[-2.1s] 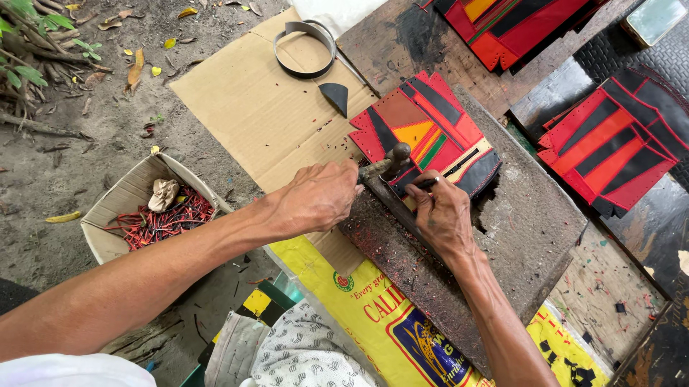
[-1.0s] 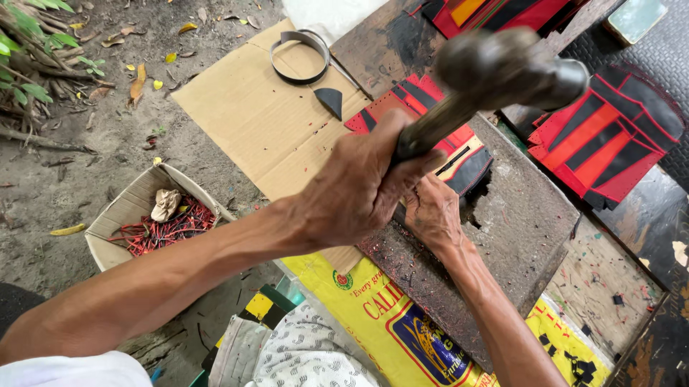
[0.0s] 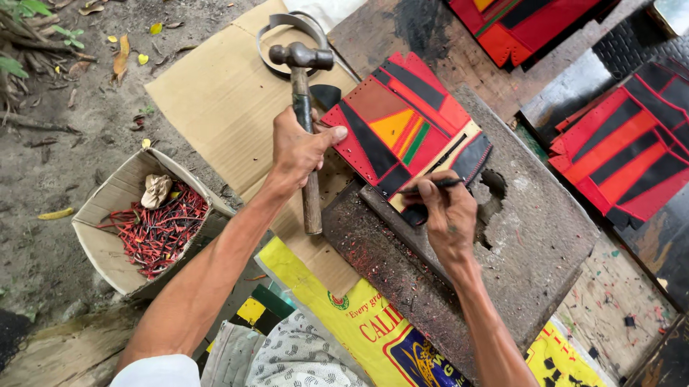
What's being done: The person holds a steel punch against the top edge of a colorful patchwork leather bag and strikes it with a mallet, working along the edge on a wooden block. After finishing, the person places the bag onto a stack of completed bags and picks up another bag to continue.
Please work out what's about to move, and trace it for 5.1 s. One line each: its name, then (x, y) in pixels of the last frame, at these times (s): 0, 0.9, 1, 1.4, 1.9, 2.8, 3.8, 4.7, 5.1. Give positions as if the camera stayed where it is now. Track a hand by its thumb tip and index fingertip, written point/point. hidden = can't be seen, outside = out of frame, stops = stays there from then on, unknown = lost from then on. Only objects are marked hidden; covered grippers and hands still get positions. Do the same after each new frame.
ball-peen hammer with wooden handle: (303, 116) (302, 113) (315, 126) (389, 195) (387, 199) (356, 188) (356, 187) (375, 186) (396, 179)
thin steel punch: (433, 186) (419, 189) (419, 190) (415, 191) (410, 191) (406, 192) (426, 198) (421, 199) (427, 193)
left hand: (343, 129)/(318, 119) (320, 135)/(292, 146) (329, 154)/(296, 166) (392, 224)/(360, 211) (388, 226)/(354, 211) (353, 213)/(324, 206) (352, 211)/(325, 207) (375, 206)/(343, 199) (387, 205)/(356, 199)
right hand: (423, 183)/(420, 188) (409, 190)/(409, 190) (408, 190)/(409, 191) (407, 194)/(407, 188) (401, 196)/(404, 190) (398, 198)/(402, 189) (415, 199)/(415, 197) (408, 203)/(413, 199) (413, 196)/(414, 197)

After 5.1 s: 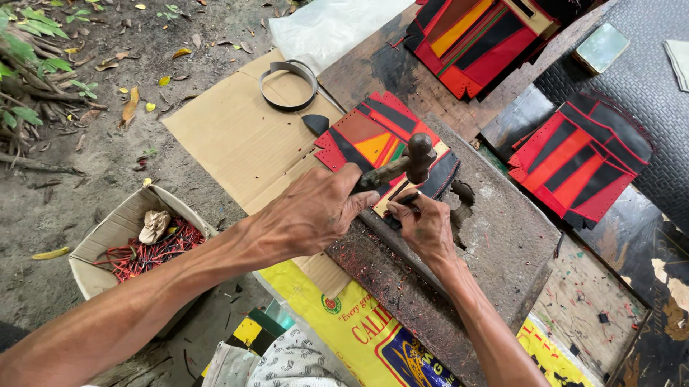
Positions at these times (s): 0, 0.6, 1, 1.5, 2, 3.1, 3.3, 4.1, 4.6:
ball-peen hammer with wooden handle: (374, 178) (386, 188) (388, 196) (362, 199) (376, 182) (314, 158) (299, 142) stops
thin steel punch: (405, 200) (400, 207) (399, 207) (398, 208) (397, 209) (425, 204) (424, 192) (399, 199) (395, 202)
patchwork leather bag with yellow triangle: (388, 151) (388, 151) (388, 151) (388, 151) (388, 151) (390, 152) (374, 141) stops
left hand: (367, 199)/(343, 197) (380, 211)/(351, 205) (382, 215)/(355, 206) (367, 216)/(342, 216) (367, 208)/(344, 201) (346, 163)/(323, 158) (334, 149)/(310, 142) stops
right hand: (393, 204)/(394, 204) (392, 207)/(393, 203) (391, 209)/(390, 206) (390, 206)/(387, 199) (389, 213)/(391, 208) (416, 200)/(413, 203) (414, 190)/(412, 188) (387, 201)/(386, 202) (382, 203)/(384, 203)

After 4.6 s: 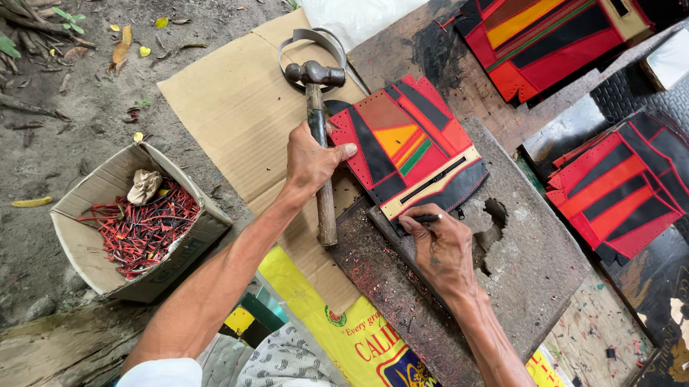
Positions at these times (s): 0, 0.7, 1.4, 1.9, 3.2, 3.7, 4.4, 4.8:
ball-peen hammer with wooden handle: (319, 134) (360, 181) (366, 208) (419, 235) (366, 219) stops
thin steel punch: (422, 219) (419, 211) (420, 210) (416, 212) (437, 222) (431, 217) (421, 221) (419, 220)
left hand: (356, 148)/(330, 134) (367, 194)/(326, 197) (359, 218)/(338, 206) (408, 236)/(374, 218) (355, 232)/(337, 221) (353, 234)/(337, 221) (351, 239)/(342, 220) (362, 234)/(342, 221)
right hand: (408, 219)/(409, 218) (406, 212)/(408, 213) (409, 213)/(404, 210) (402, 216)/(405, 212) (425, 218)/(423, 221) (417, 218)/(419, 219) (409, 224)/(410, 219) (407, 225)/(408, 218)

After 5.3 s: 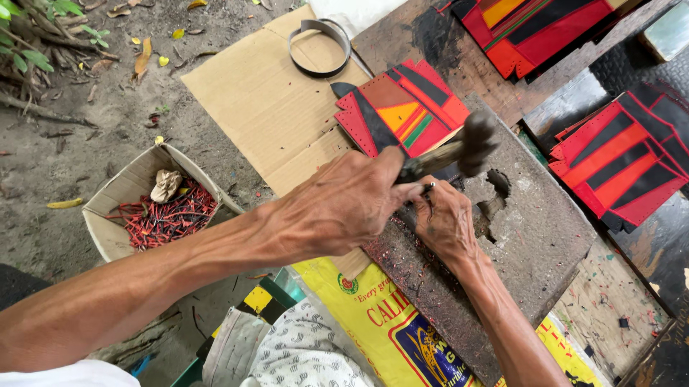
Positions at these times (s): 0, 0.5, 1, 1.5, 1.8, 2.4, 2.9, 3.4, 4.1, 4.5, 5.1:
ball-peen hammer with wooden handle: (418, 167) (407, 184) (452, 162) (362, 230) (378, 257) (420, 248) (420, 248) hidden hidden hidden hidden
thin steel punch: (427, 187) (432, 186) (436, 186) (441, 185) (445, 184) (477, 193) (533, 183) outside (622, 235) (640, 239) (527, 150)
patchwork leather bag with yellow triangle: (411, 126) (411, 126) (411, 126) (411, 126) (411, 126) (416, 130) (454, 82) (656, 177) (621, 165) (640, 154) (640, 154)
patchwork leather bag with long yellow stripe: (527, 19) (527, 19) (527, 19) (527, 19) (527, 19) (527, 19) (527, 19) (527, 19) (527, 19) (527, 19) outside
left hand: (410, 194)/(378, 183) (414, 198)/(383, 185) (431, 190)/(406, 180) (353, 248)/(335, 241) (378, 275)/(385, 266) (400, 216)/(420, 165) (453, 103)/(468, 84) outside/(680, 73) (551, 157)/(561, 131) (562, 31)/(584, 0) outside
right hand: (416, 191)/(423, 193) (413, 193)/(418, 189) (415, 197)/(418, 193) (434, 172)/(430, 184) (448, 172)/(436, 187) (477, 178)/(467, 184) (531, 174)/(515, 172) (685, 215)/outside (585, 221)/(634, 218) (634, 225)/(625, 219) (524, 142)/(511, 143)

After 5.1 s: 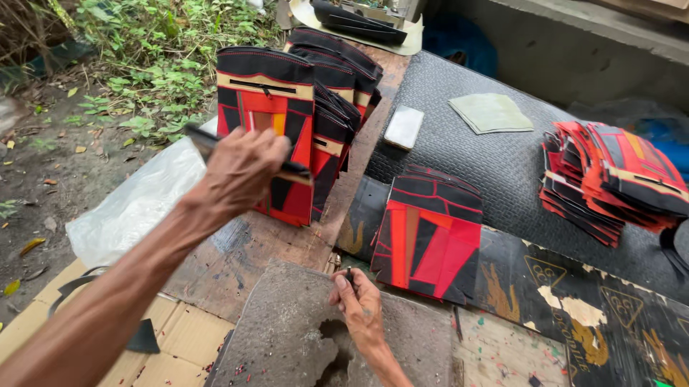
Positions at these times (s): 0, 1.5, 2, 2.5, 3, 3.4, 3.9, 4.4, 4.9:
ball-peen hammer with wooden handle: hidden (182, 382) outside (195, 370) (213, 375) outside outside outside (181, 381)
thin steel punch: (350, 279) (383, 356) (405, 357) (323, 385) outside outside outside outside outside
patchwork leather bag with long yellow stripe: (253, 167) (297, 371) (315, 367) (305, 376) (313, 367) (314, 361) stops
left hand: (270, 158)/(270, 154) (213, 379)/(199, 377) (224, 378)/(201, 365) (224, 384)/(213, 336) outside/(216, 369) (175, 372)/(171, 374) outside outside outside
right hand: (341, 277)/(335, 279) (358, 359)/(369, 332) (382, 356)/(392, 343) outside outside outside outside outside outside

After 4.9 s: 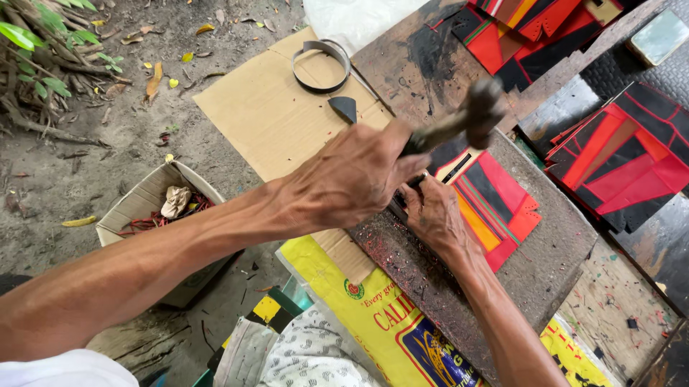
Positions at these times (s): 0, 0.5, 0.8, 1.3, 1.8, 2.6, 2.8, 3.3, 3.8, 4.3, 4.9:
ball-peen hammer with wooden handle: (425, 140) (448, 119) (375, 171) (373, 181) (376, 161) (455, 147) (427, 163) (407, 163) (385, 155) (400, 156) (388, 155)
thin steel punch: (413, 182) (416, 184) (414, 184) (431, 189) (430, 190) (427, 191) (421, 189) (421, 189) (455, 243) (450, 223) (440, 194)
left hand: (420, 164)/(392, 162) (430, 153)/(410, 143) (374, 186)/(345, 185) (372, 197)/(348, 191) (376, 179)/(348, 175) (444, 172)/(412, 167) (434, 182)/(397, 172) (392, 182)/(369, 180) (404, 178)/(392, 154) (403, 178)/(397, 156) (401, 183)/(390, 160)
right hand: (404, 187)/(408, 186) (405, 188)/(407, 185) (403, 188)/(410, 187) (423, 189)/(420, 192) (420, 192)/(416, 196) (417, 193)/(419, 196) (413, 192)/(413, 195) (409, 194)/(414, 195) (453, 236)/(448, 238) (443, 217)/(439, 218) (434, 192)/(429, 193)

